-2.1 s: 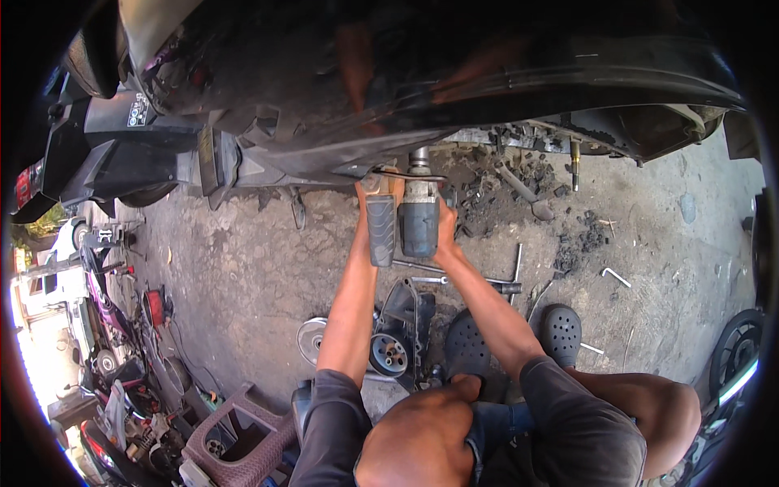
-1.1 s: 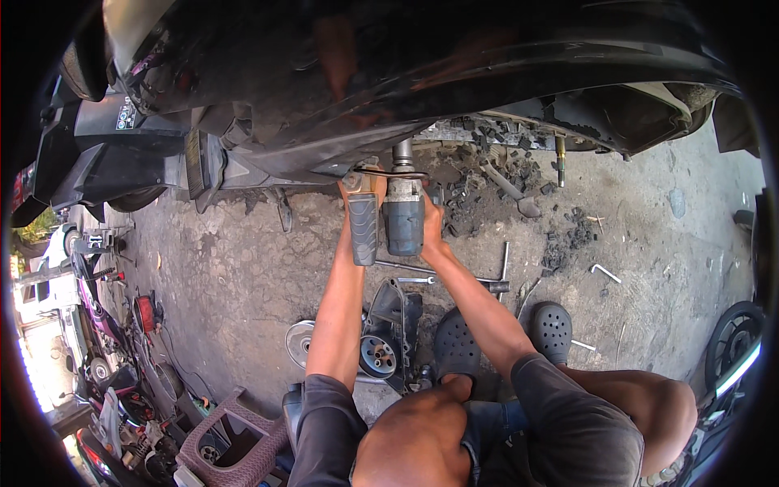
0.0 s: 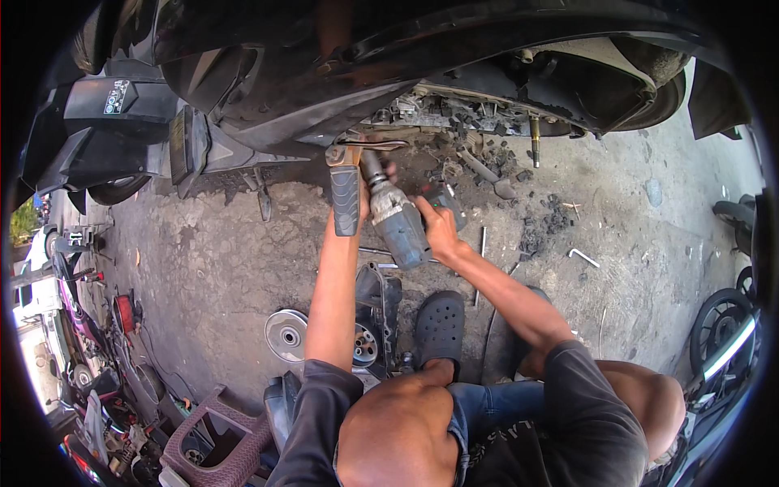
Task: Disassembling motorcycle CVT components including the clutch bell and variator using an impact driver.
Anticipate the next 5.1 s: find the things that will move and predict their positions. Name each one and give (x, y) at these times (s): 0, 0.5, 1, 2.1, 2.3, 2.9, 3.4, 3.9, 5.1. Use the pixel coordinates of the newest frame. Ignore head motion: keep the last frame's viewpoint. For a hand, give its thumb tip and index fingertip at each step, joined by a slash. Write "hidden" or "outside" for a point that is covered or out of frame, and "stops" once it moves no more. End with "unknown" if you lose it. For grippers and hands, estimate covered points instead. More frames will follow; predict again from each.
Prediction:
blue cordless impact driver: (405, 229) (501, 269) (533, 244) (545, 242) stops
steel impact socket: (371, 164) (381, 213) (437, 239) (462, 222) (471, 195) (421, 118) (421, 141) hidden hidden
left hand: (360, 141)/(376, 143) (375, 198)/(381, 195) (433, 215)/(443, 221) (441, 181)/(449, 185) (388, 128)/(396, 140) (374, 111)/(375, 118) (370, 113)/(373, 115) (370, 107)/(376, 110) (368, 113)/(372, 119)
right hand: (411, 222)/(409, 199) (505, 274)/(497, 254) (528, 266)/(514, 246) (476, 235)/(469, 213) (459, 173)/(449, 169) (403, 122)/(416, 104) (401, 137)/(410, 124) (384, 144)/(394, 121) (377, 138)/(387, 118)

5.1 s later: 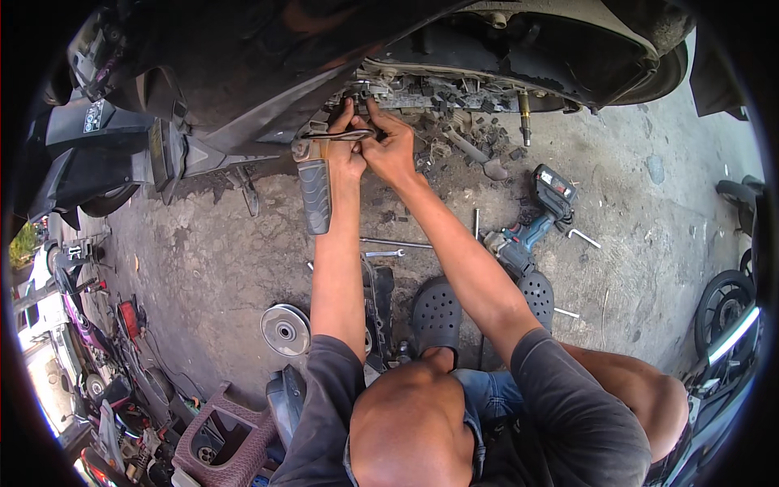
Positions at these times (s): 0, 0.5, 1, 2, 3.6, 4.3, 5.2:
steel impact socket: hidden (381, 166) (371, 155) hidden hidden hidden (448, 201)
silver hex nut: hidden hidden hidden hidden (403, 146) hidden (424, 196)
small silver washer: hidden hidden hidden hidden (365, 199) (396, 188) (406, 180)
left hand: (348, 97)/(352, 103) (349, 96)/(359, 105) (341, 90)/(345, 112) (341, 100)/(357, 113) (361, 200)/(365, 205) (395, 192)/(400, 198) (398, 187)/(407, 185)
right hand: (359, 123)/(368, 101) (369, 112)/(360, 119) (367, 98)/(359, 109) (368, 102)/(368, 119) (403, 149)/(406, 148) (405, 188)/(413, 188) (423, 205)/(431, 187)

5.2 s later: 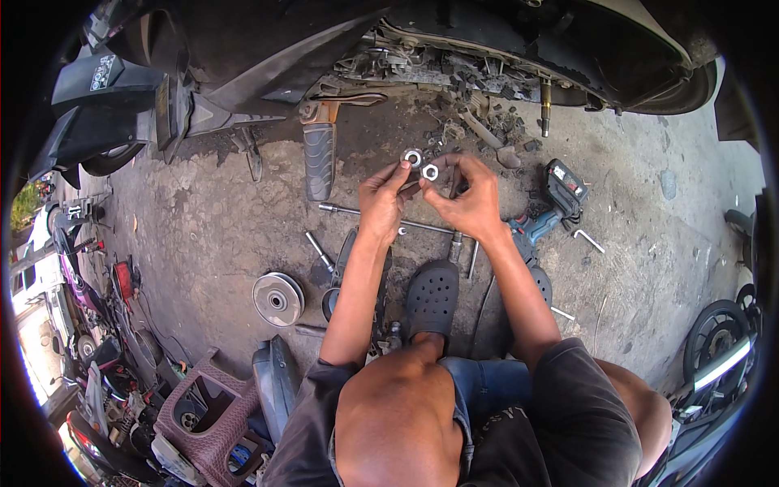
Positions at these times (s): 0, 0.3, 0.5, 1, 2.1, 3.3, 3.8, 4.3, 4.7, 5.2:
silver hex nut: (430, 173) (419, 167) (378, 177) (290, 221) stops
small silver washer: (413, 157) (410, 162) (374, 176) hidden hidden hidden hidden hidden hidden hidden
silver finned pulley face: hidden hidden hidden hidden (369, 62) (395, 156) (408, 159) (358, 161) (279, 209) (296, 228)
thin grey toothed ring plate: hidden hidden hidden hidden hidden (393, 138) (417, 151) (451, 158) (454, 174) (456, 189)
left hand: (404, 164)/(413, 162) (407, 170)/(415, 170) (378, 180)/(376, 177) (294, 223)/(286, 220) (360, 97)/(329, 68) (331, 140)/(392, 109) (342, 147)/(409, 114) (309, 157)/(355, 128) (261, 207)/(281, 180) (242, 220)/(304, 195)
right hand: (427, 184)/(438, 167) (422, 180)/(425, 159) (411, 185)/(413, 162) (413, 94)/(431, 65) (399, 74)/(407, 57) (417, 187)/(424, 162) (432, 169)/(430, 156) (467, 144)/(463, 159) (484, 188)/(486, 187) (375, 224)/(369, 195)

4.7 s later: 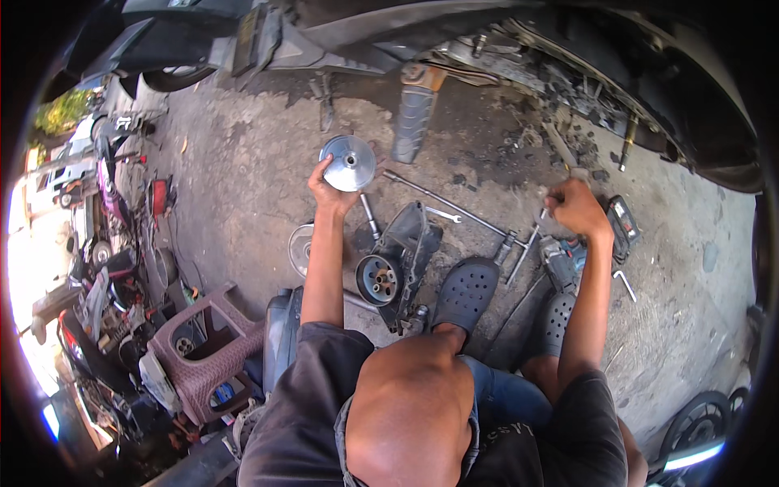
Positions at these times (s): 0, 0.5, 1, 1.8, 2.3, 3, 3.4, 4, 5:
steel impact socket: hidden hidden hidden (489, 210) (481, 220) (473, 230) stops
silver finned pulley face: (347, 163) (362, 187) (407, 204) (425, 205) (353, 202) stops
thin grey toothed ring plate: (527, 180) (522, 195) stops
variator pulley with rollers: (492, 40) (492, 40) (492, 40) (492, 40) (492, 40) (492, 40) (503, 48) (507, 48) (487, 52)
left hand: (327, 157)/(353, 136) (306, 164)/(375, 157) (387, 206)/(425, 182) (392, 210)/(447, 180) (372, 211)/(335, 181) (458, 70)/(462, 76) (465, 38)/(471, 43) (467, 43)/(470, 44) (446, 30)/(466, 16)
right hand: (549, 203)/(552, 202) (440, 205)/(442, 175) (440, 177)/(448, 166) (455, 164)/(452, 159) (446, 245)/(444, 216) (508, 58)/(526, 51) (497, 55)/(513, 50) (490, 52)/(504, 55) (495, 43)/(503, 35)

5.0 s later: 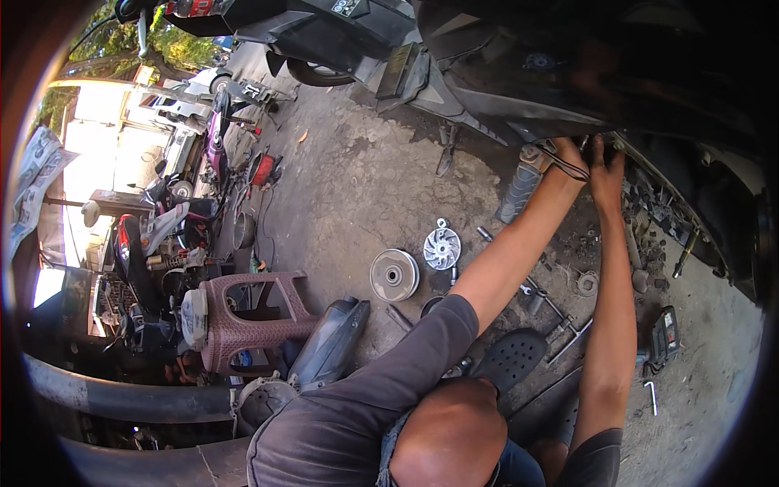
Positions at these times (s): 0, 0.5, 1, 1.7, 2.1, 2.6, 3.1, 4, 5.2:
variator pulley with rollers: (584, 144) (570, 129) (571, 132) (573, 133) (569, 133) (572, 138) (574, 142) (570, 138) (563, 239)
left hand: (557, 115)/(575, 105) (544, 109)/(565, 100) (537, 108)/(562, 99) (544, 108)/(566, 101) (538, 109)/(560, 96) (553, 124)/(568, 109) (552, 123)/(567, 116) (539, 117)/(558, 109) (534, 193)/(581, 208)
right hand: (594, 136)/(602, 129) (588, 131)/(597, 128) (590, 131)/(594, 125) (592, 135)/(598, 129) (584, 132)/(596, 124) (588, 135)/(599, 136) (583, 143)/(593, 133) (577, 128)/(583, 124) (551, 277)/(568, 243)

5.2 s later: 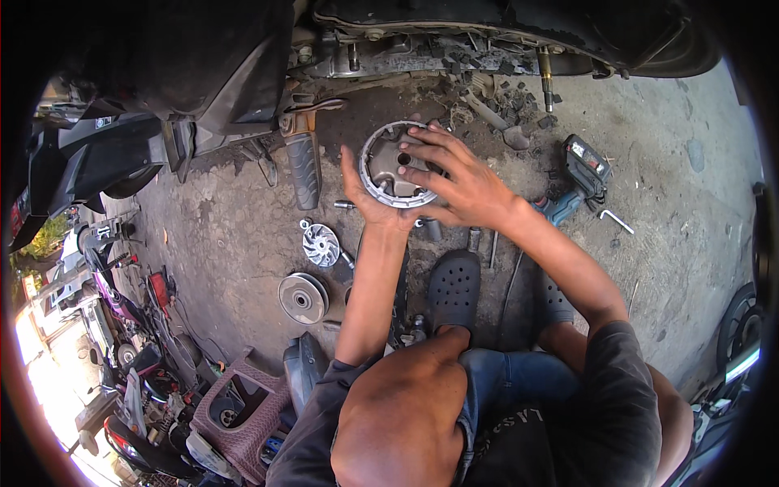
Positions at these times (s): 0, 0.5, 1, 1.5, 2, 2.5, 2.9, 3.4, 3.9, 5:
variator pulley with rollers: (402, 164) (414, 176) (428, 183) (433, 179) (435, 177) (378, 231) (392, 220) (403, 219) (392, 219) (415, 225)
brownish metal ramp plate: (400, 163) (419, 177) (435, 181) (467, 160) (527, 115) (460, 201) (449, 187) (452, 187) (458, 183) (458, 183)
left hand: (342, 146)/(402, 121) (370, 159)/(406, 138) (384, 164)/(426, 140) (385, 161)/(438, 126) (361, 162)/(435, 125) (330, 228)/(377, 188) (342, 217)/(392, 177) (349, 212)/(400, 174) (342, 218)/(390, 178) (356, 222)/(422, 169)
right hand: (417, 208)/(407, 167) (436, 212)/(441, 179) (446, 210)/(450, 186) (484, 171)/(478, 161) (501, 133)/(497, 107) (450, 190)/(457, 191) (447, 193)/(453, 185) (453, 193)/(455, 186) (554, 138)/(551, 130) (504, 160)/(505, 166)

